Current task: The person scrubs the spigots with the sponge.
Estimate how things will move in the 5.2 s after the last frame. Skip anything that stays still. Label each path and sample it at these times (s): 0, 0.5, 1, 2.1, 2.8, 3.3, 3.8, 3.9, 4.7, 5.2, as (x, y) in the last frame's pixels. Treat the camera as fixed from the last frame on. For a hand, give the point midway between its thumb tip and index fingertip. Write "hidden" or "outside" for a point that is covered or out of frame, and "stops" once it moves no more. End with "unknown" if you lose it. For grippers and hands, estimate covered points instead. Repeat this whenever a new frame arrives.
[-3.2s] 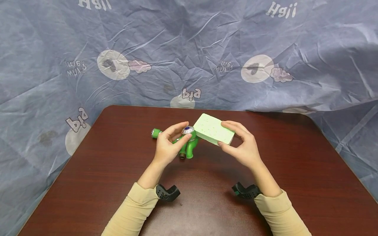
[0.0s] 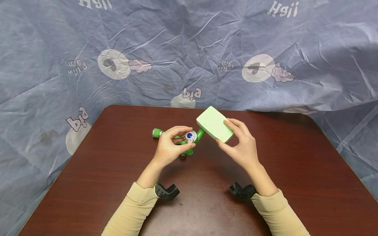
left hand: (197, 137) (196, 135) (193, 132) (192, 130) (189, 130) (193, 132) (189, 131) (189, 131) (192, 135) (193, 137)

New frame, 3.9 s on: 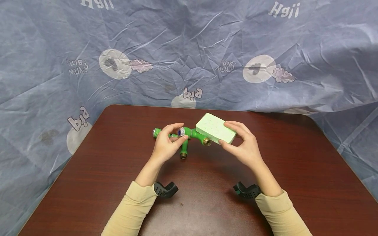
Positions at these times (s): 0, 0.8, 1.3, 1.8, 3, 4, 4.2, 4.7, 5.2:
light green sponge: (216, 128) (213, 127) (217, 125) (218, 123) (216, 129) (224, 128) (225, 127) (220, 129) (216, 126)
green spigot with chrome cap: (193, 133) (199, 136) (203, 136) (208, 139) (193, 127) (199, 125) (199, 125) (193, 129) (195, 134)
left hand: (190, 131) (193, 135) (194, 137) (199, 142) (190, 135) (189, 134) (191, 132) (193, 134) (196, 136)
right hand: (226, 133) (224, 135) (227, 133) (229, 131) (229, 136) (235, 134) (235, 133) (232, 134) (230, 134)

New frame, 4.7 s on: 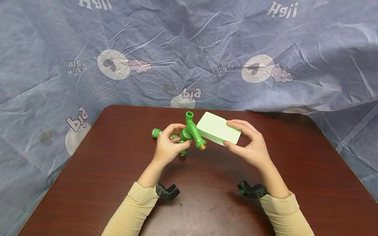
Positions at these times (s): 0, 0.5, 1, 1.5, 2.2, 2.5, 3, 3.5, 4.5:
light green sponge: (219, 128) (215, 126) (213, 130) (212, 130) (223, 119) (217, 123) (215, 126) (206, 134) (210, 127)
green spigot with chrome cap: (191, 129) (194, 134) (189, 132) (191, 138) (204, 134) (202, 134) (194, 142) (188, 149) (190, 147)
right hand: (231, 134) (228, 133) (228, 138) (226, 138) (234, 128) (230, 131) (226, 133) (220, 140) (222, 135)

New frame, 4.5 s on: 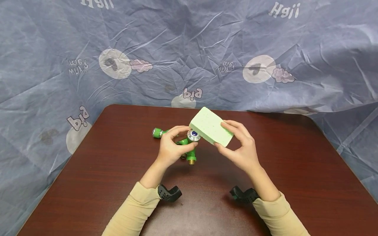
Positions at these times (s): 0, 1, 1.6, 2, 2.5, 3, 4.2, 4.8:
light green sponge: (211, 127) (210, 134) (212, 133) (212, 133) (218, 126) (214, 129) (224, 124) (224, 130)
green spigot with chrome cap: (191, 147) (180, 133) (179, 133) (180, 133) (190, 142) (196, 143) (194, 138) (202, 143)
left hand: (198, 136) (187, 128) (185, 128) (186, 128) (192, 130) (198, 133) (192, 135) (198, 144)
right hand: (223, 135) (222, 140) (224, 138) (226, 139) (230, 133) (225, 135) (234, 129) (233, 133)

